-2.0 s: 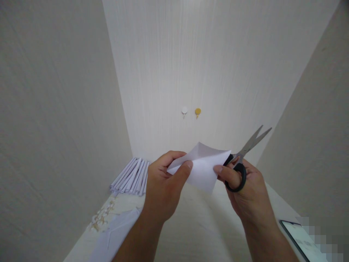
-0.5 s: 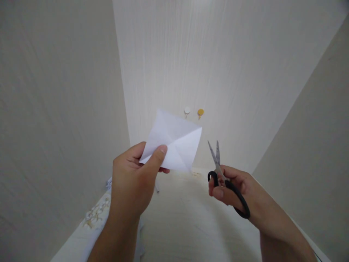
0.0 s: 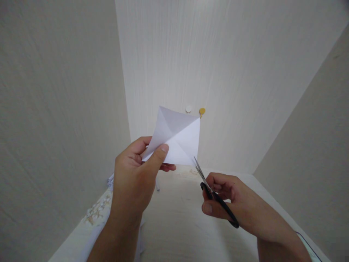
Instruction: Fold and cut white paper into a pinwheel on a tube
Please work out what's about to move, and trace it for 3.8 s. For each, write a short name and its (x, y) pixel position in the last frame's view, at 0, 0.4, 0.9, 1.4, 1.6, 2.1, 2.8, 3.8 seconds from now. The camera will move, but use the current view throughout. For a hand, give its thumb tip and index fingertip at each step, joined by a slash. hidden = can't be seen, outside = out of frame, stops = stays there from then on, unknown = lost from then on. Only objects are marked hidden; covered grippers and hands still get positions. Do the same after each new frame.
right hand: (197, 212)/(209, 202) (197, 216)/(210, 204) (197, 216)/(209, 205) (196, 218)/(207, 204) (195, 218)/(206, 204) (195, 215)/(205, 202) (192, 218)/(201, 204) (191, 216)/(201, 203)

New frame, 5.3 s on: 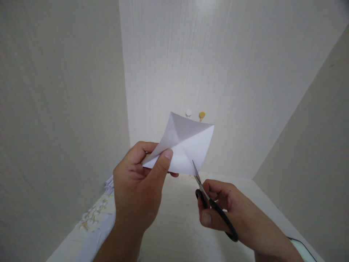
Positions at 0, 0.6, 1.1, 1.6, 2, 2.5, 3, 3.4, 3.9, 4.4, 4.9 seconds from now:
creased white paper square: (181, 142) (181, 142) (180, 142) (179, 141) (179, 142) (183, 146) (186, 146) stops
black-handled scissors: (206, 196) (206, 195) (206, 194) (207, 193) (206, 193) (206, 191) stops
left hand: (171, 150)/(169, 155) (171, 149)/(169, 154) (171, 149)/(169, 154) (172, 147)/(168, 151) (171, 148)/(167, 153) (176, 151)/(172, 156) (177, 152)/(174, 158) stops
right hand: (193, 224)/(202, 210) (192, 222)/(210, 208) (193, 223)/(214, 212) (193, 218)/(216, 211) (193, 216)/(215, 210) (193, 218)/(214, 209) (193, 217)/(214, 208) (193, 217)/(216, 207) (192, 210)/(213, 207) stops

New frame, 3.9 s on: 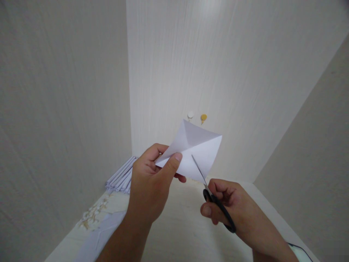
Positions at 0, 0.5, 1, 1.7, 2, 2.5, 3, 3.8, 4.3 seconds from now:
creased white paper square: (190, 149) (189, 149) (189, 148) (190, 149) (191, 149) (191, 148) (190, 148) (189, 159) (195, 185)
black-handled scissors: (208, 191) (208, 190) (208, 190) (208, 191) (208, 191) (208, 191) (208, 191) (261, 165) (225, 178)
left hand: (181, 153)/(179, 159) (182, 153)/(178, 157) (183, 153)/(178, 157) (183, 153)/(178, 157) (183, 153)/(180, 158) (182, 153)/(179, 157) (182, 153)/(179, 156) (179, 159)/(177, 160) (185, 171)/(179, 163)
right hand: (194, 209)/(214, 208) (194, 209)/(216, 209) (194, 209)/(214, 209) (194, 211)/(211, 208) (193, 210)/(210, 208) (194, 210)/(211, 208) (193, 210)/(212, 209) (238, 174)/(237, 175) (205, 186)/(217, 185)

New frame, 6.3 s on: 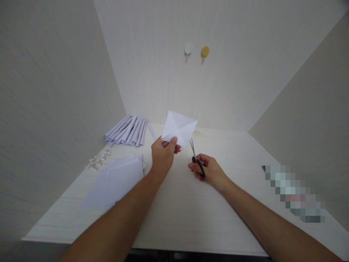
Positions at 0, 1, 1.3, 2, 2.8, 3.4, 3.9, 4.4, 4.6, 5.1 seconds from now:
creased white paper square: (179, 130) (183, 130) (183, 129) (182, 131) (182, 130) (185, 134) stops
left hand: (178, 137)/(176, 139) (181, 140)/(179, 140) (181, 140)/(180, 140) (181, 140)/(180, 141) (180, 141)/(180, 143) (183, 143)/(183, 145) (186, 146)/(186, 148) stops

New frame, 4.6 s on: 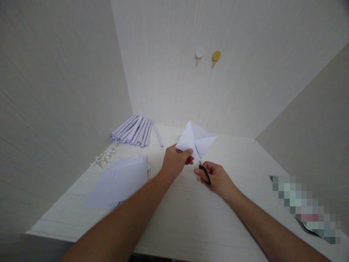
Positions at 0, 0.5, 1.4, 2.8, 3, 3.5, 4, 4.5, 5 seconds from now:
creased white paper square: (195, 140) (194, 140) (180, 132) (184, 135) (184, 135) (188, 137) stops
black-handled scissors: (201, 164) (201, 164) (199, 168) (209, 158) (206, 163) (202, 167) stops
left hand: (192, 150)/(191, 151) (192, 151)/(191, 151) (181, 142)/(179, 144) (185, 143)/(182, 145) (185, 143)/(181, 145) (187, 145)/(183, 146) (188, 144)/(184, 145) (189, 145)/(183, 146) (190, 144)/(187, 148)
right hand: (192, 170)/(203, 175) (192, 170)/(204, 175) (190, 175)/(203, 176) (201, 165)/(207, 166) (198, 171)/(207, 173) (195, 175)/(207, 177) stops

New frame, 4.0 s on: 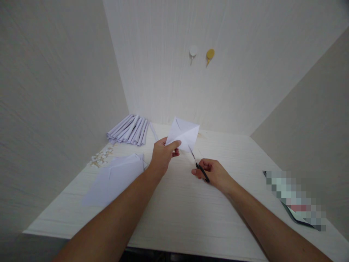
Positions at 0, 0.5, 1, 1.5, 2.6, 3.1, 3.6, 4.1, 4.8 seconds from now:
creased white paper square: (182, 134) (182, 134) (184, 133) (183, 132) (188, 137) (188, 137) (188, 137) (188, 138) (177, 137)
left hand: (183, 142)/(178, 143) (183, 142)/(178, 143) (184, 141)/(181, 146) (184, 142)/(183, 149) (186, 147)/(185, 152) (186, 148)/(185, 152) (187, 148)/(185, 152) (187, 148)/(185, 152) (178, 143)/(177, 143)

